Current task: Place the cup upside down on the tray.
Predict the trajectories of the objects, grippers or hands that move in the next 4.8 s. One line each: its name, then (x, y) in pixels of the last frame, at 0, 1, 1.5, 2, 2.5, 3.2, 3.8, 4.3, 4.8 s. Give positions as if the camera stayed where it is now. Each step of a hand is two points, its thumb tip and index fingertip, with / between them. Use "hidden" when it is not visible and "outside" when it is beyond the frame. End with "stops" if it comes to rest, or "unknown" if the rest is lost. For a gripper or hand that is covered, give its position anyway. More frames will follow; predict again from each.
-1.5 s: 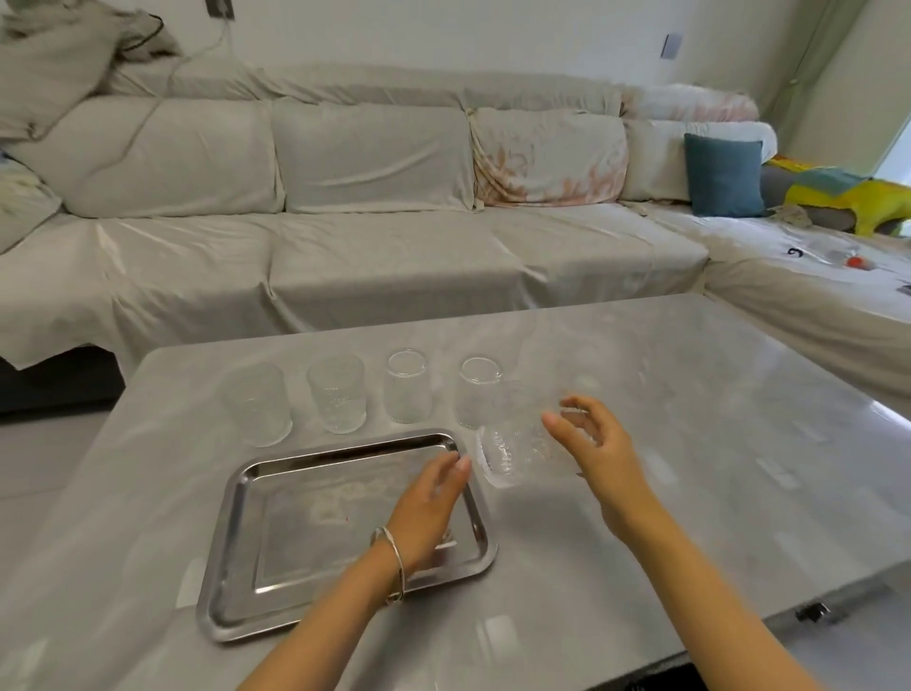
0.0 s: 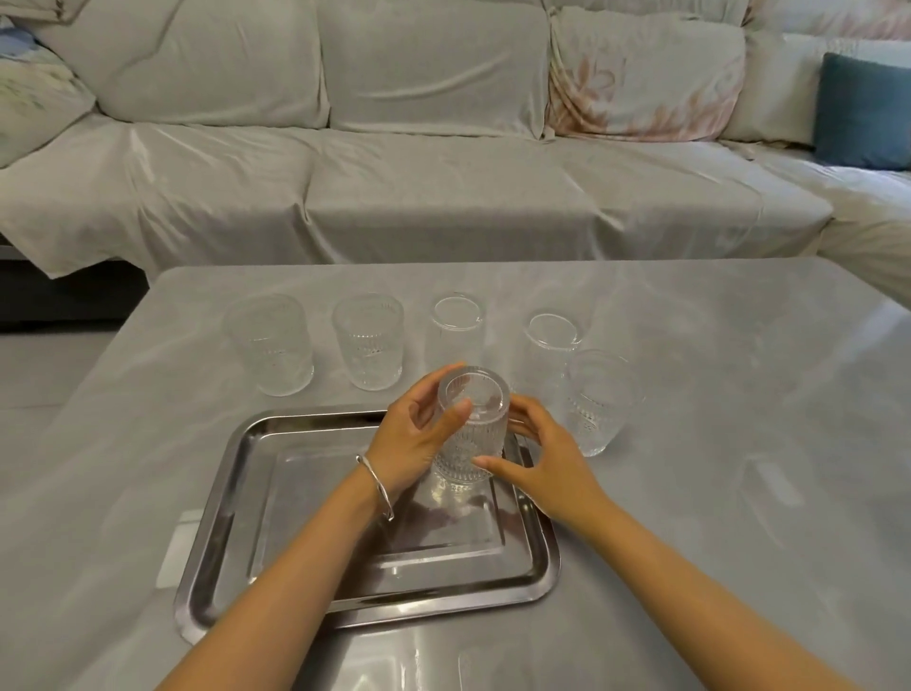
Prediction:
clear ribbed glass cup: (470, 425) (471, 427) (470, 427) (463, 451) (463, 451) (466, 431) (467, 427) (467, 437) (467, 437)
clear ribbed glass cup: (598, 400) (593, 404) (608, 386) (489, 377) (321, 318) (375, 411) (385, 429) (387, 444) (387, 444)
left hand: (474, 407)/(469, 365) (487, 384)/(476, 356) (491, 380)/(472, 350) (501, 417)/(472, 369) (305, 325)/(285, 281) (403, 432)/(370, 349) (413, 452)/(381, 374) (409, 392)/(387, 338) (460, 385)/(442, 361)
right hand: (470, 460)/(491, 399) (580, 420)/(630, 344) (616, 386)/(641, 333) (517, 389)/(532, 329) (458, 408)/(477, 338) (450, 426)/(461, 361) (441, 428)/(457, 363) (476, 381)/(488, 330) (537, 348)/(562, 305)

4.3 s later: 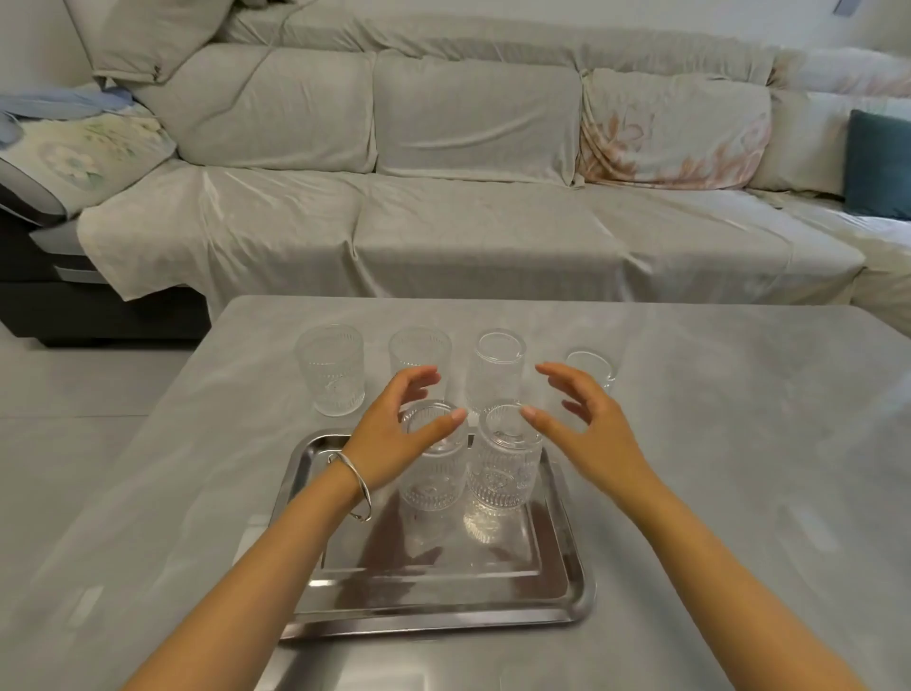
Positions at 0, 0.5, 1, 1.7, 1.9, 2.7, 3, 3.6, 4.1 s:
clear ribbed glass cup: (588, 373) (581, 392) (596, 357) (393, 396) (351, 412) (353, 452) (359, 456) stops
left hand: (463, 417)/(441, 367) (507, 413)/(487, 391) (505, 402)/(483, 364) (417, 423)/(395, 344) (370, 437)/(344, 367) (377, 473)/(345, 409) (382, 480)/(351, 415) (373, 311)/(375, 299) (491, 352)/(484, 330)
right hand: (523, 410)/(533, 365) (573, 383)/(597, 344) (583, 348)/(620, 297) (386, 387)/(409, 299) (423, 389)/(416, 349) (428, 465)/(433, 408) (427, 466)/(433, 407) (496, 373)/(502, 328) (507, 364)/(505, 338)

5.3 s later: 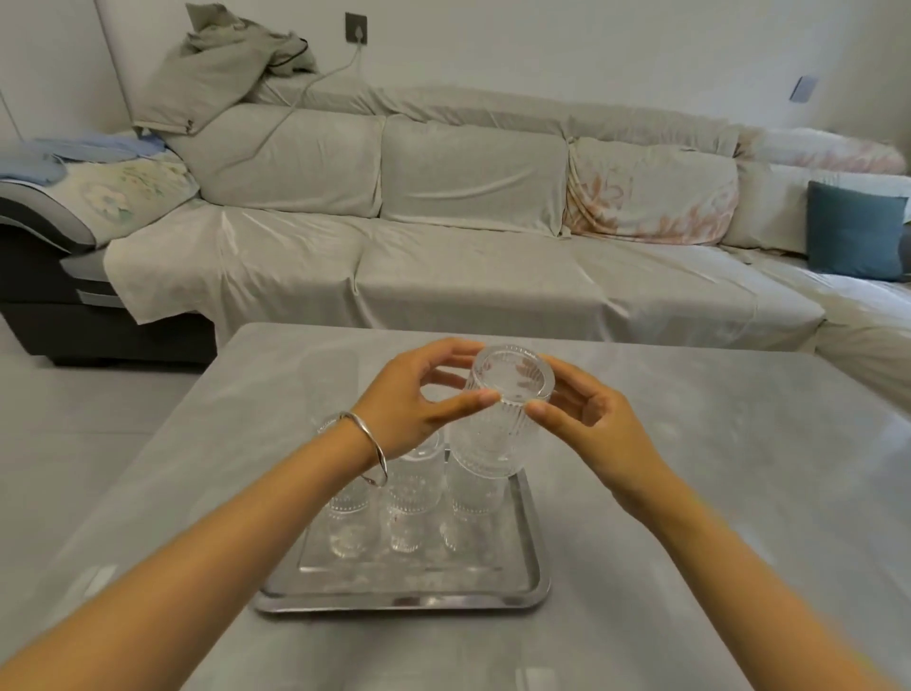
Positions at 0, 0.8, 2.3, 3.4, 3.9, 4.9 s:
clear ribbed glass cup: (500, 409) (484, 523) stops
clear ribbed glass cup: (405, 385) (405, 385) (405, 385) (399, 295) (366, 378) (404, 523)
left hand: (497, 395)/(495, 353) (478, 522)/(476, 470) (361, 355)/(350, 329) (371, 293)/(393, 307) (352, 345)/(364, 323) (426, 532)/(406, 461)
right hand: (525, 408)/(519, 356) (499, 530)/(496, 473) (393, 372)/(412, 332) (424, 270)/(429, 257) (397, 403)/(397, 363) (462, 517)/(463, 472)

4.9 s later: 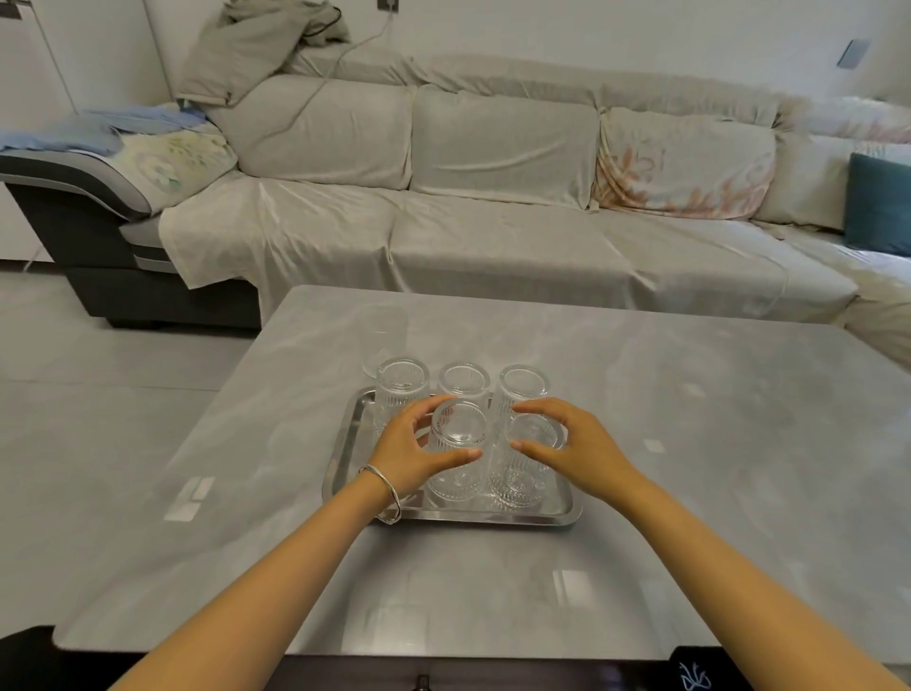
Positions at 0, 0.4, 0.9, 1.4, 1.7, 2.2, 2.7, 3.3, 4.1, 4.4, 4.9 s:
clear ribbed glass cup: (382, 338) (382, 338) (382, 338) (382, 338) (382, 338) (383, 338) (381, 303) (391, 305) (387, 424) (390, 442) (392, 450)
left hand: (480, 453)/(460, 396) (483, 456)/(458, 403) (481, 457)/(455, 404) (412, 358)/(401, 334) (367, 327)/(349, 308) (403, 330)/(385, 297) (380, 283)/(367, 263) (380, 319)/(385, 294) (403, 450)/(377, 392) (408, 469)/(378, 412) (411, 475)/(383, 419)
right hand: (510, 443)/(510, 408) (508, 443)/(508, 407) (507, 443)/(507, 409) (483, 388)/(480, 364) (430, 339)/(429, 322) (400, 325)/(404, 321) (405, 296)/(402, 298) (407, 277)/(412, 255) (446, 418)/(443, 396) (444, 448)/(442, 407) (449, 456)/(450, 402)

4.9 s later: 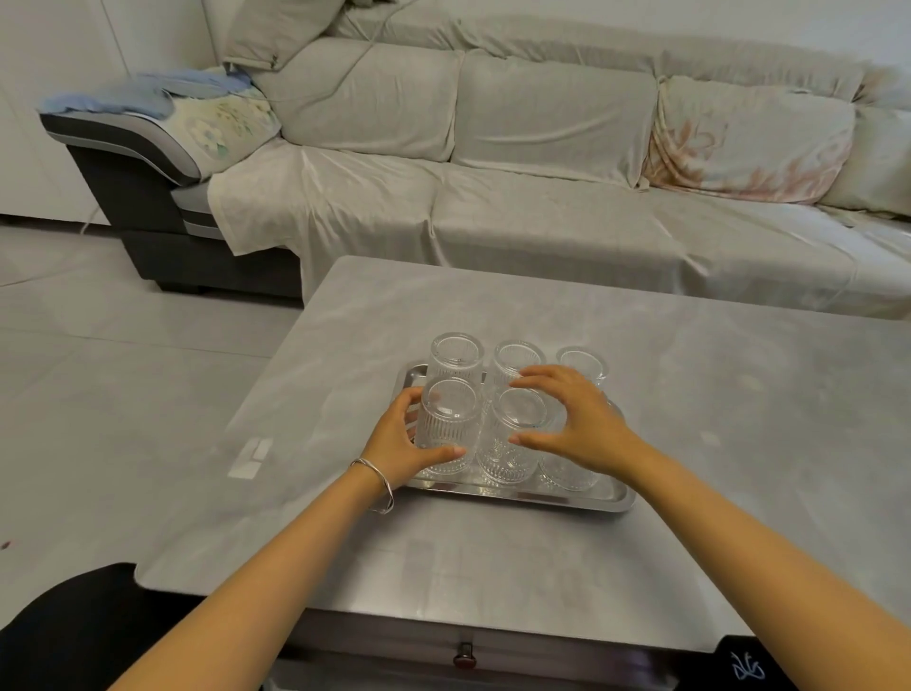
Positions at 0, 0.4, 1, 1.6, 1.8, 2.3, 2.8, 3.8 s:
clear ribbed glass cup: (574, 459) (583, 442) stops
left hand: (466, 451)/(437, 394) (479, 448)/(416, 349) (473, 455)/(427, 358) (508, 340)/(493, 342) (512, 343)/(499, 346) (513, 346)/(503, 341) (479, 414)/(433, 343) (466, 465)/(434, 368)
right hand: (507, 435)/(508, 381) (563, 443)/(607, 357) (559, 468)/(593, 382) (551, 348)/(548, 342) (540, 352)/(536, 350) (541, 355)/(538, 351) (576, 442)/(612, 361) (561, 477)/(603, 382)

